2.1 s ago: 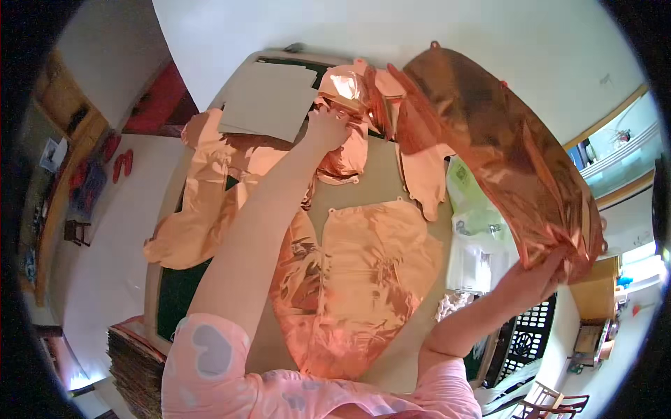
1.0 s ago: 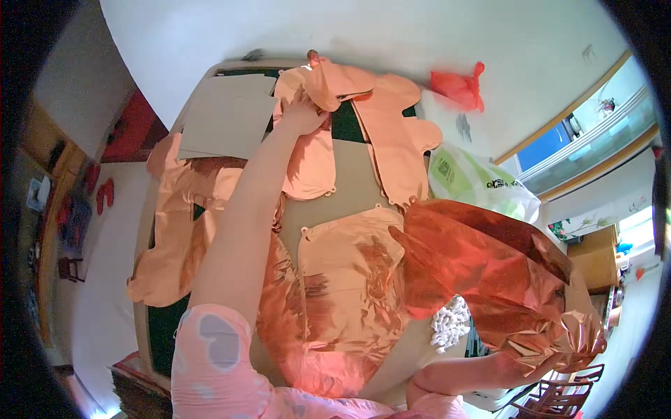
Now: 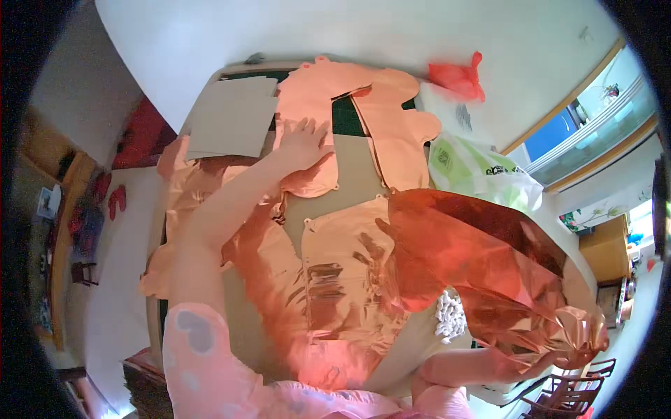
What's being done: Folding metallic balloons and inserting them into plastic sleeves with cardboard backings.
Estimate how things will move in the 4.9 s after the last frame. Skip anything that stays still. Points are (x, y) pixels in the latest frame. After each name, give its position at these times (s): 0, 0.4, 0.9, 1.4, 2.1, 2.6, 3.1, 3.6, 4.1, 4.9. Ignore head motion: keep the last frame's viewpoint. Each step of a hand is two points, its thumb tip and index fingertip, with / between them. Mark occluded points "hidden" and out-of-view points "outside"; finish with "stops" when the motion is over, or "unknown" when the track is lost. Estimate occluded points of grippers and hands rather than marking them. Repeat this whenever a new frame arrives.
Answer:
rose-gold foil balloon: (484, 264) (494, 275) (365, 394) (337, 407) (353, 325) (354, 298) (355, 297) (348, 301) (348, 302) (353, 301)
left hand: (331, 148)/(324, 122) (423, 309)/(478, 181) (323, 378)/(332, 356) outside/(364, 392) (308, 395)/(329, 404) (322, 342)/(337, 336) (309, 332)/(312, 317) (292, 332)/(292, 316) (293, 328)/(294, 311) (337, 331)/(340, 313)
right hand: (532, 312)/(549, 299) (573, 300)/(592, 260) (599, 351)/(604, 304) (489, 415)/(516, 388) (385, 249)/(378, 234) (400, 270)/(396, 251) (389, 313)/(392, 295) (391, 312)/(391, 296) (389, 301)/(392, 281) (374, 312)/(377, 292)

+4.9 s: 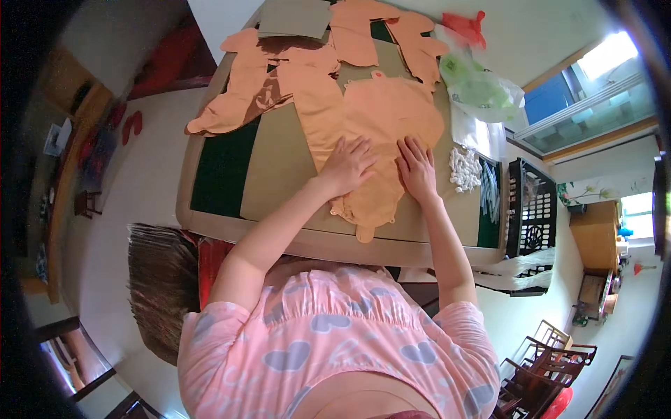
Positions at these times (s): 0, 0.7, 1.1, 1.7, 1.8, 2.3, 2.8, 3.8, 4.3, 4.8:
rose-gold foil balloon: (385, 145) (385, 144) (385, 145) (385, 143) (387, 141) (387, 143) (383, 135) (388, 149) (380, 156) (394, 157)
left hand: (370, 171)/(374, 154) (368, 167)/(374, 148) (369, 172)/(375, 154) (376, 178)/(382, 156) (376, 177)/(383, 156) (376, 178)/(382, 158) (369, 149)/(372, 141) (384, 139)/(384, 118) (387, 139)/(385, 123) (399, 141)/(401, 121)
right hand: (400, 159)/(403, 141) (399, 160)/(401, 143) (404, 160)/(403, 143) (403, 160)/(403, 143) (403, 158)/(405, 143) (417, 142)/(416, 136) (390, 161)/(389, 143) (418, 116)/(426, 111) (404, 71)/(410, 78) (436, 99)/(447, 98)

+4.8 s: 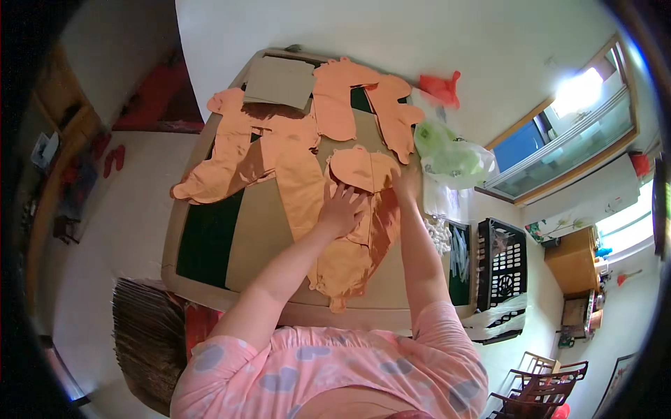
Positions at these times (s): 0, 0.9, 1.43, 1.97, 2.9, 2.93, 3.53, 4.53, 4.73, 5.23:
rose-gold foil balloon: (359, 226) (344, 236) (344, 235) (344, 236) (349, 236) (351, 237) (341, 232) (339, 250) stops
V-shaped rose-gold foil balloon: (302, 201) (302, 201) (302, 201) (302, 201) (302, 201) (302, 201) (337, 246) stops
left hand: (363, 213)/(364, 193) (352, 210)/(347, 190) (352, 211)/(347, 190) (352, 208)/(346, 180) (353, 212)/(351, 190) (352, 212)/(350, 190) unknown
right hand: (397, 166)/(407, 164) (360, 207)/(357, 187) (364, 202)/(360, 186) (360, 204)/(353, 189) (368, 171)/(365, 161) (372, 172)/(373, 162) (392, 185)/(397, 184) (358, 212)/(359, 195) (374, 218)/(374, 200) (355, 219)/(353, 202)

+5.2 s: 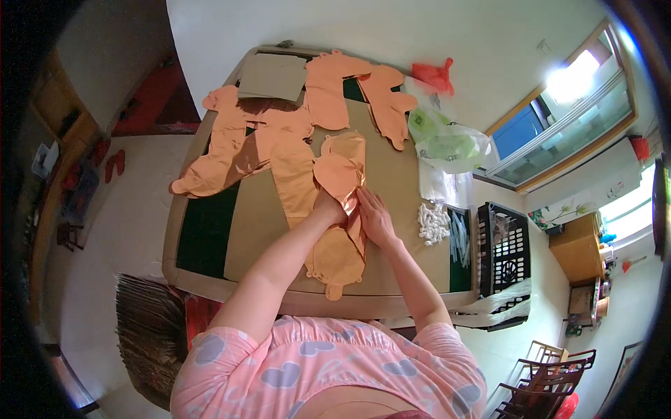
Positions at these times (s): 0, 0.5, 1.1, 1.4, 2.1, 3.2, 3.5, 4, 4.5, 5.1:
V-shaped rose-gold foil balloon: (338, 226) (335, 221) (335, 231) (336, 233) (337, 235) (338, 235) (339, 221) (346, 213) (337, 210) (330, 218)
left hand: (356, 199)/(355, 178) (339, 174)/(338, 160) (354, 206)/(354, 188) (355, 208)/(355, 190) (357, 207)/(357, 191) (355, 205)/(355, 188) (359, 186)/(364, 175) (355, 167)/(361, 158) (325, 161)/(309, 151) (334, 157)/(318, 145)
right hand: (362, 207)/(361, 189) (361, 208)/(359, 191) (363, 204)/(360, 189) (366, 191)/(361, 178) (380, 263)/(366, 246) (363, 197)/(360, 182) (361, 199)/(360, 183) (361, 201)/(358, 185) (359, 198)/(359, 183) (355, 196)/(354, 184)

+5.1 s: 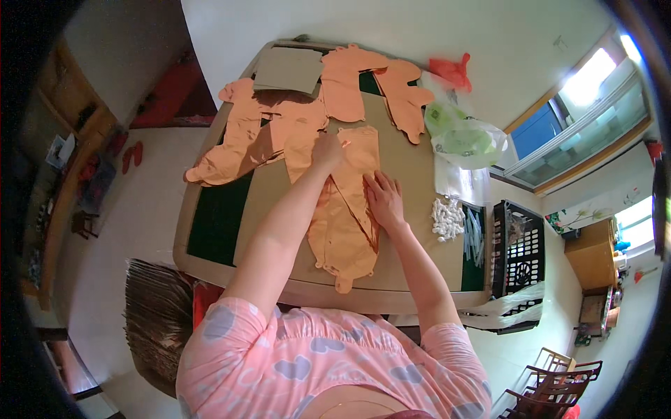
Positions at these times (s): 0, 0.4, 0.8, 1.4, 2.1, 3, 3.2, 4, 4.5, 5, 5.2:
V-shaped rose-gold foil balloon: (340, 207) (342, 211) (341, 213) (338, 207) (340, 211) (342, 208) (352, 212) (352, 206) stops
left hand: (350, 150)/(333, 137) (375, 168)/(367, 159) (362, 179)/(361, 164) (302, 180)/(294, 166) (329, 213)/(328, 195) (330, 165)/(323, 165) (365, 177)/(352, 175) (335, 180)/(336, 165) (355, 193)/(354, 171) (329, 178)/(331, 163) (332, 183)/(335, 168)

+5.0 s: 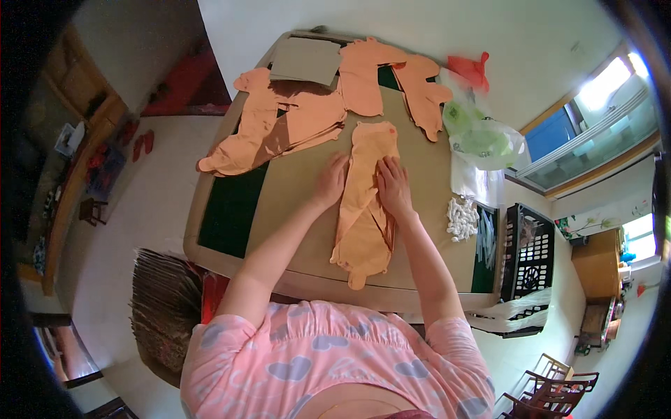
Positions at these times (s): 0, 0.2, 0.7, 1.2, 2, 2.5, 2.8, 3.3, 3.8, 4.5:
left hand: (346, 171)/(349, 156) (350, 176)/(354, 161) (355, 181)/(356, 164) (352, 178)/(354, 161) (346, 204)/(349, 183) (340, 229)/(344, 201) (339, 243)/(341, 211) (342, 279)/(352, 255) (345, 287)/(353, 267) (379, 339)/(380, 336)

